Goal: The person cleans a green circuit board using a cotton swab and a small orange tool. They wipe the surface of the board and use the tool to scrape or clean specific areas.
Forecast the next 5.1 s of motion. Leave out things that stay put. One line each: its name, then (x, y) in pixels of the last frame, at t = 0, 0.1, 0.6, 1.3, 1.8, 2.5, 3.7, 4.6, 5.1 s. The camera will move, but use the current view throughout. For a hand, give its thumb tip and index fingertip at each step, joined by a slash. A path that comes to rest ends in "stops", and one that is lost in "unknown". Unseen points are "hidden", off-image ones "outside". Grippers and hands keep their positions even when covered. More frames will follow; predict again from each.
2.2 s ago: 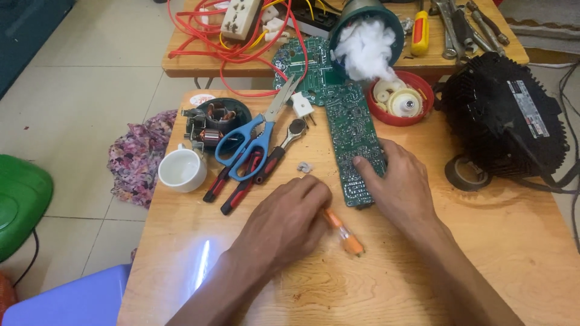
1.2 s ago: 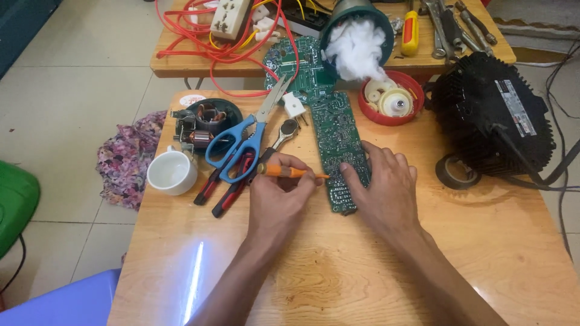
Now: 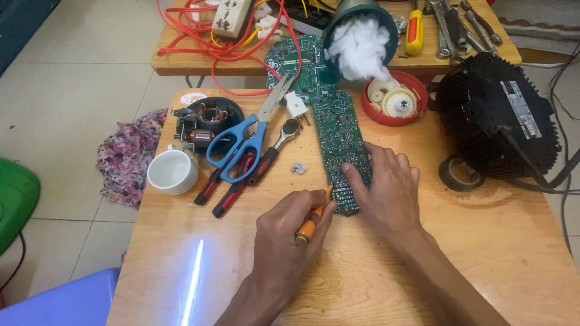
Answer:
long green circuit board: (342, 151) (342, 151) (342, 151) (342, 150) (341, 150) (341, 150) (334, 155) (349, 183) (339, 159)
small orange screwdriver: (313, 218) (316, 221) (318, 230) (297, 208) (318, 221) (321, 225) (274, 188) (273, 188) (311, 155)
left hand: (333, 205)/(327, 205) (334, 207)/(329, 207) (336, 213)/(330, 215) (324, 194)/(317, 206) (337, 208)/(332, 215) (336, 210)/(333, 215) (302, 171)/(315, 178) (300, 182)/(297, 176) (344, 154)/(339, 149)
right hand: (347, 164)/(362, 148) (347, 165)/(363, 148) (347, 164)/(364, 149) (347, 165)/(362, 148) (347, 166)/(364, 147) (348, 165)/(364, 149) (316, 198)/(360, 152) (375, 226)/(382, 176) (375, 191)/(372, 148)

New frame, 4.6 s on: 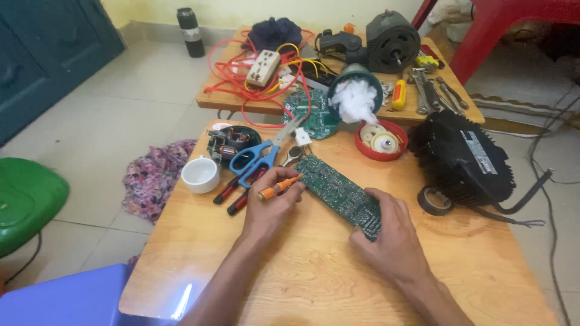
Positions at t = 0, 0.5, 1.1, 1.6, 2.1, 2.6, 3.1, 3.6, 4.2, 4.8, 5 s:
long green circuit board: (340, 195) (334, 179) (347, 171) stops
small orange screwdriver: (280, 187) (311, 169) (331, 167) (338, 174) (332, 172) (331, 171) (333, 175) (331, 173) stops
left hand: (301, 183)/(299, 180) (336, 169)/(334, 168) (353, 167)/(349, 166) (358, 183)/(353, 181) (352, 182)/(348, 179) (349, 181)/(348, 178) (353, 185)/(351, 183) (350, 183)/(347, 181) (349, 182)/(346, 179) (352, 181)/(347, 178) (350, 176)/(346, 174)
right hand: (359, 231)/(367, 191) (362, 207)/(360, 172) (364, 194)/(378, 164) (364, 195)/(378, 166) (365, 196)/(378, 164) stops

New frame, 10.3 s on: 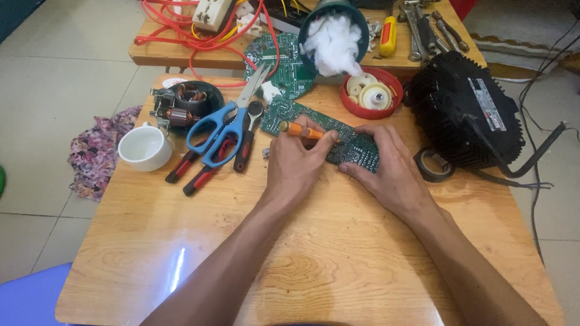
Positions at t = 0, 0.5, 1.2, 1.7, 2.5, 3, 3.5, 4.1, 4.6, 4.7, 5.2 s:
small orange screwdriver: (307, 132) (340, 178) (315, 170) (312, 156) (336, 180) (311, 154) (312, 162) (314, 169) (300, 157) (299, 158) (322, 168)
left hand: (333, 136)/(324, 142) (339, 171)/(346, 160) (338, 165)/(327, 163) (331, 160)/(329, 156) (353, 166)/(341, 169) (337, 155)/(326, 160) (339, 156)/(332, 157) (338, 164)/(331, 163) (329, 158)/(318, 158) (328, 158)/(317, 158) (340, 166)/(336, 160)
right hand: (344, 167)/(356, 129) (347, 166)/(364, 130) (339, 177)/(362, 141) (333, 174)/(364, 141) (340, 176)/(363, 143) (336, 174)/(362, 143) stops

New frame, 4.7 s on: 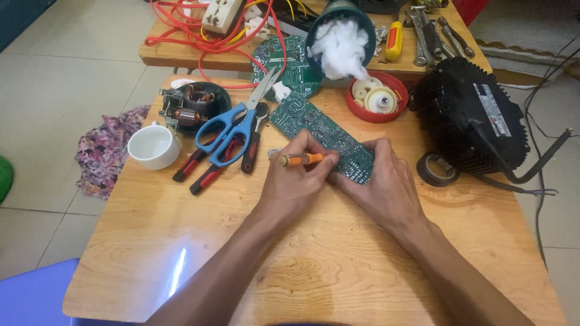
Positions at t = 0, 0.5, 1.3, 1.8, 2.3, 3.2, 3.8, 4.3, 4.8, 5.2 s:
small orange screwdriver: (305, 158) (328, 170) (307, 158) (318, 163) (332, 174) (332, 187) (332, 191) (330, 179) (321, 167) (338, 186)
left hand: (334, 159)/(323, 160) (345, 168)/(342, 162) (336, 155)/(330, 159) (344, 160)/(335, 159) (348, 168)/(342, 162) (334, 184)/(341, 168) (336, 185)/(345, 167) (345, 172)/(339, 170) (348, 163)/(342, 166) (340, 186)/(344, 170)

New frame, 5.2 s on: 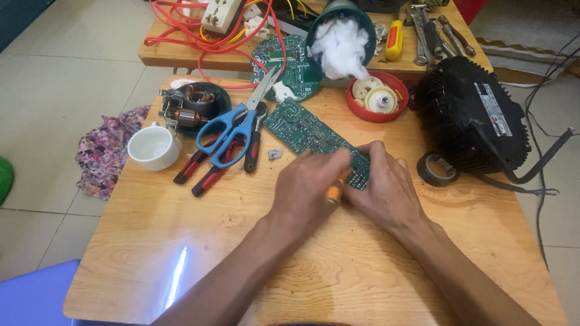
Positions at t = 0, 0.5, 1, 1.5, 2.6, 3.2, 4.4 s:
long green circuit board: (318, 143) (318, 141) (320, 140) (318, 140) (332, 153) (334, 172) (346, 199)
small orange screwdriver: (338, 187) (342, 190) (325, 155) (320, 165) (309, 162) (286, 173) (316, 201)
left hand: (340, 186)/(344, 170) (348, 183)/(348, 174) (351, 152)/(342, 154) (347, 159)/(342, 161) (343, 157)/(335, 153) (304, 165)/(291, 165) (322, 190)/(319, 190)
right hand: (340, 185)/(359, 152) (339, 186)/(361, 154) (339, 180)/(361, 151) (336, 180)/(361, 150) (342, 180)/(353, 168) (345, 152)/(360, 136) (334, 154)/(333, 132)

